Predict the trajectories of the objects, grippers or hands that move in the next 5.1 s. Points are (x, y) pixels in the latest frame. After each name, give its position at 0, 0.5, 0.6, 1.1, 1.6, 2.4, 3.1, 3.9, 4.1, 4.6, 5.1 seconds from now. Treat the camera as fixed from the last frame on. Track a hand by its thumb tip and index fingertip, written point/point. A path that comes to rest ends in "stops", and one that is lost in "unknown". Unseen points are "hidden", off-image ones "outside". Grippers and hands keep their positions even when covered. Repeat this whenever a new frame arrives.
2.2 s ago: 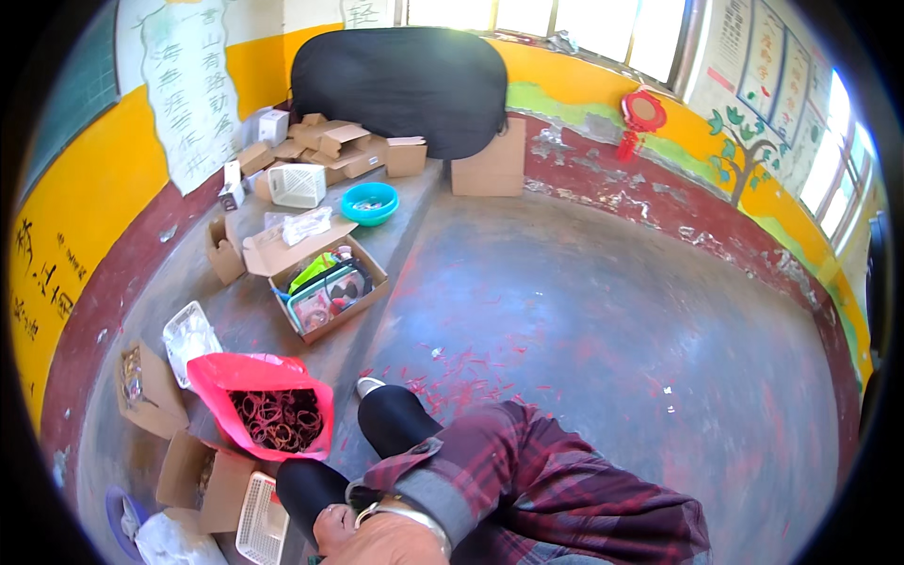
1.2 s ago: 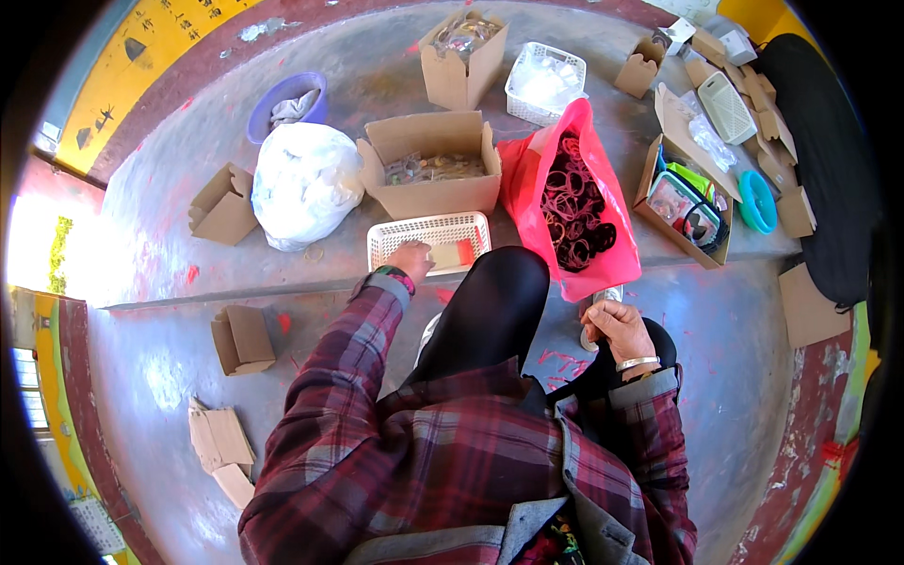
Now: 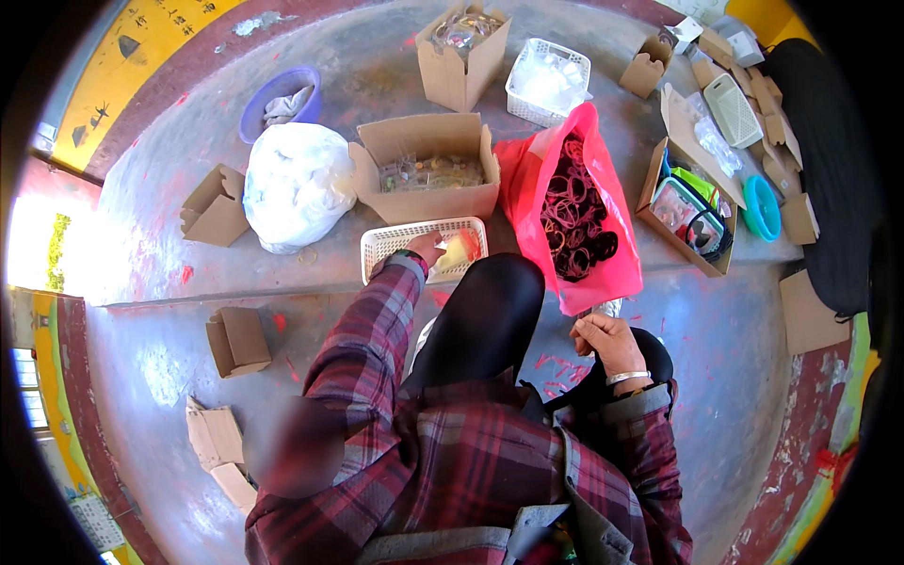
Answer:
small clear plastic bag: hidden hidden hidden hidden hidden (465, 231) (568, 297) stops
left hand: (443, 253)/(438, 240) (432, 245)/(433, 244) (433, 248)/(434, 245) (442, 244)/(436, 242) (445, 247)/(440, 248) (462, 237)/(466, 239) (563, 307)/(562, 313) (559, 303)/(562, 305) (557, 303)/(561, 304) (558, 305)/(556, 309) (562, 313)/(560, 303)
right hand: (581, 322)/(575, 335) (581, 324)/(576, 338) (580, 325)/(575, 339) (579, 326)/(575, 339) (578, 327)/(574, 340) (583, 329)/(578, 340) (575, 316)/(572, 322) (572, 320)/(573, 324) (570, 321)/(571, 326) (566, 327)/(564, 328) (587, 320)/(589, 322)

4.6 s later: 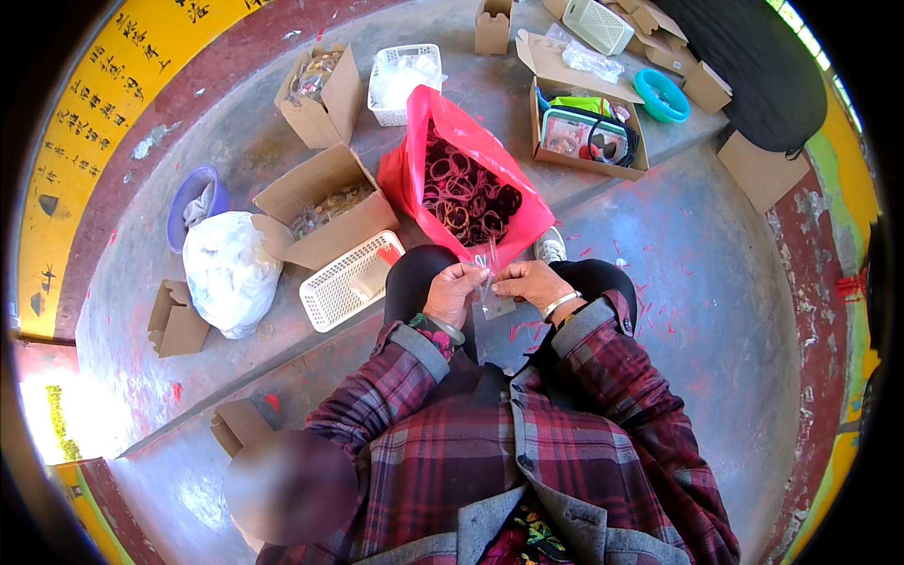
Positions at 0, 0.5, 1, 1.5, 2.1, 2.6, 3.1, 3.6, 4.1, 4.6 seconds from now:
small clear plastic bag: (486, 268) (491, 264) (473, 264) (482, 262) (483, 264) (487, 274) (491, 277) (506, 296) (501, 336) (510, 326)
left hand: (480, 271)/(481, 275) (488, 275)/(485, 269) (478, 271)/(487, 274) (487, 275)/(490, 274) (491, 278)/(492, 275) (491, 282)/(492, 284) (492, 290)/(493, 284) (508, 314)/(506, 297) (509, 356)/(517, 341) (510, 351)/(515, 333)
right hand: (496, 287)/(497, 289) (514, 272)/(518, 272) (489, 293)/(497, 281) (501, 291)/(505, 296) (499, 292)/(503, 292) (503, 277)/(504, 268) (501, 286)/(503, 283) (512, 299)/(514, 300) (517, 351)/(512, 342) (518, 342)/(516, 341)

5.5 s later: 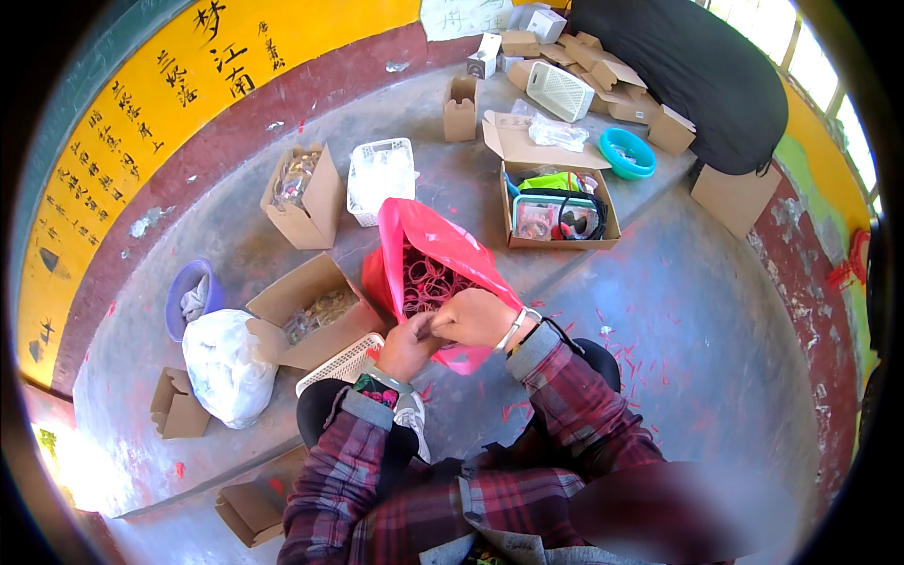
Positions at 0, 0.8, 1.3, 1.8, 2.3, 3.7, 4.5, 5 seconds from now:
small clear plastic bag: hidden (436, 325) (432, 329) (419, 317) (367, 301) (378, 299) (384, 299) (388, 297)
left hand: (445, 336)/(444, 319) (427, 320)/(436, 311) (432, 316)/(438, 310) (403, 307)/(404, 304) (357, 297)/(362, 289) (375, 298)/(381, 292) stops
right hand: (442, 329)/(451, 330) (448, 329)/(443, 320) (442, 323)/(431, 311) (441, 313)/(433, 304) (446, 312)/(439, 309) (427, 298)/(422, 295) (452, 261)/(445, 247) (469, 288)/(466, 285)

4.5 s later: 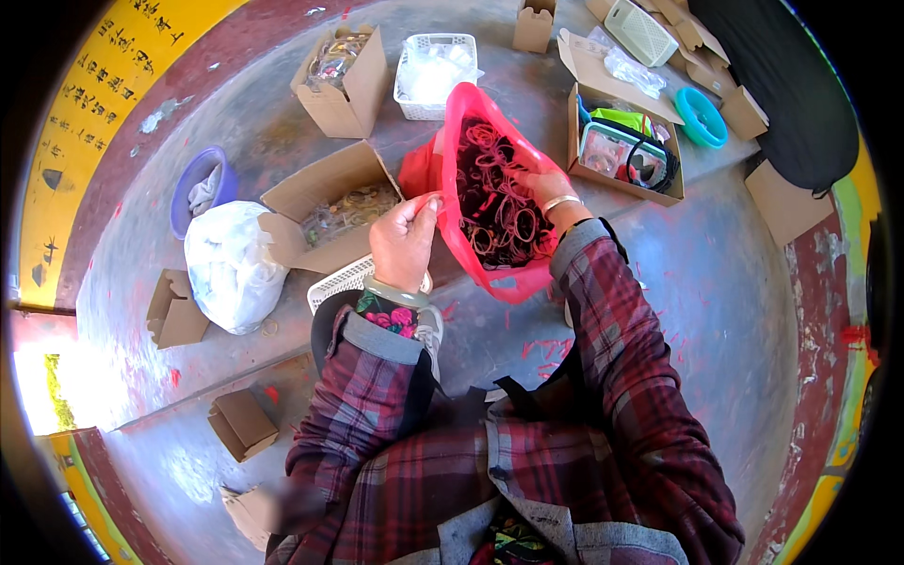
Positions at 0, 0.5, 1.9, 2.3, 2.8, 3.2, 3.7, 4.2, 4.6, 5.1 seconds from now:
small clear plastic bag: (436, 206) (440, 205) (447, 209) (482, 229) (483, 262) (489, 316) (462, 307) (458, 312) (452, 301) (443, 288)
cream hair tie with a pearl bead: hidden hidden hidden (504, 169) (530, 260) (509, 297) (473, 283) (484, 296) (480, 288) (490, 273)
left hand: (432, 203)/(439, 196) (431, 203)/(438, 199) (438, 208)/(443, 202) (467, 223)/(479, 220) (471, 279)/(485, 276) (490, 344)/(504, 332) (463, 323)/(480, 318) (455, 326)/(469, 319) (449, 313)/(465, 300) (445, 295)/(453, 292)
right hand: (513, 175)/(506, 158) (523, 209)/(519, 204) (527, 184)/(517, 178) (523, 167)/(516, 165) (541, 236)/(546, 238) (509, 292)/(503, 287) (495, 312)/(473, 264) (476, 321)/(472, 301) (476, 298)/(470, 287) (493, 276)/(488, 268)

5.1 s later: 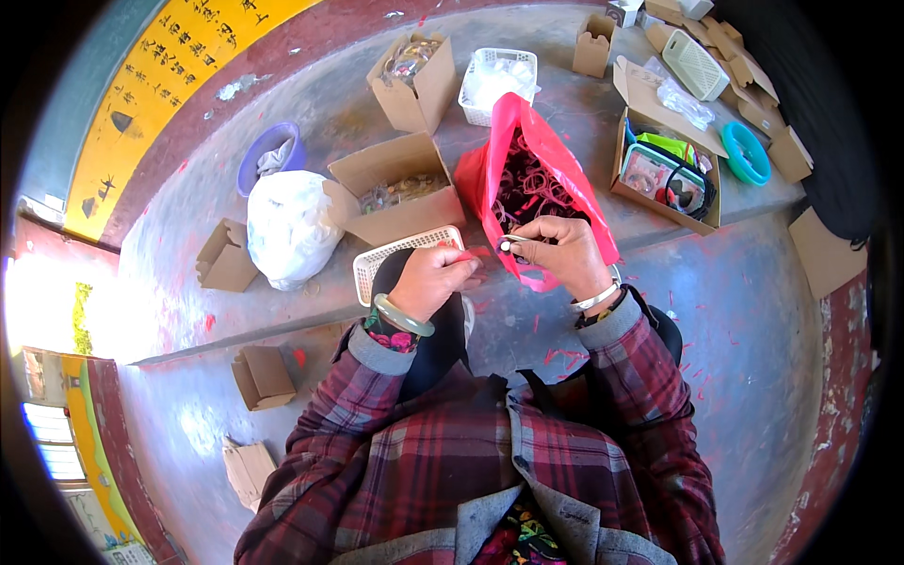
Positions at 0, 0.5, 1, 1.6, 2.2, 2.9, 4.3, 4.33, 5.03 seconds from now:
small clear plastic bag: (473, 257) (490, 260) (492, 265) (501, 270) (500, 284) (490, 273) (493, 278) stops
cream hair tie with a pearl bead: (514, 246) (507, 250) (504, 259) (512, 260) (511, 281) (498, 253) (510, 246) (510, 246) (512, 260)
left hand: (473, 263)/(482, 264) (492, 268)/(482, 270) (483, 267)/(494, 264) (496, 270)/(508, 273) (508, 291)/(512, 285) (494, 275)/(503, 259) (500, 276)/(512, 270) (500, 276)/(512, 270) (506, 289)/(517, 276)
right hand: (516, 249)/(513, 242) (510, 261)/(510, 255) (509, 267)/(508, 258) (511, 270)/(512, 263) (516, 288)/(505, 281) (513, 253)/(510, 239) (513, 272)/(502, 259) (514, 274)/(503, 261) (517, 290)/(503, 274)

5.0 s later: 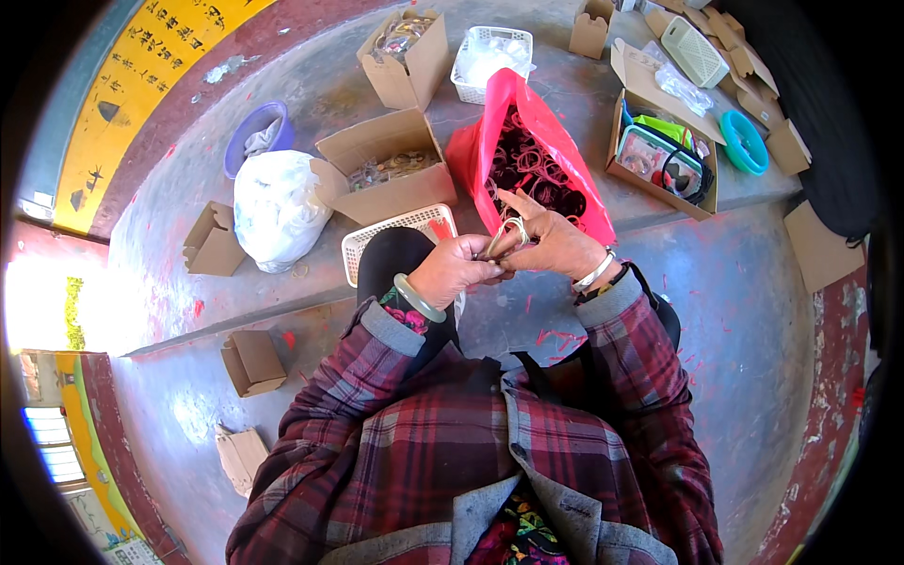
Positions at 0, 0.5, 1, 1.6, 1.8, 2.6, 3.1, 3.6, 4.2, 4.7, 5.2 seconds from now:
small clear plastic bag: (489, 258) (499, 266) (502, 262) (504, 264) (505, 263) (465, 200) (442, 192) (468, 201) (476, 206) (474, 213) (461, 211)
cream hair tie with a pearl bead: (506, 239) (510, 252) (513, 258) (516, 260) (517, 256) (490, 214) (461, 200) (480, 208) (489, 212) (487, 217) (473, 214)
left hand: (499, 268)/(510, 256) (498, 262)/(514, 258) (494, 257)/(505, 250) (490, 265)/(506, 235) (495, 260)/(505, 229) (478, 207)/(483, 180) (448, 199)/(454, 179) (468, 207)/(478, 191) (488, 219)/(498, 204) (492, 228)/(500, 208) (480, 222)/(484, 203)
right hand: (510, 270)/(496, 253) (513, 280)/(500, 253) (524, 291)/(521, 285) (523, 293)/(491, 277) (515, 280)/(493, 273) (501, 239)/(474, 219) (495, 236)/(475, 217) (506, 217)/(507, 208) (504, 219)/(508, 216) stops

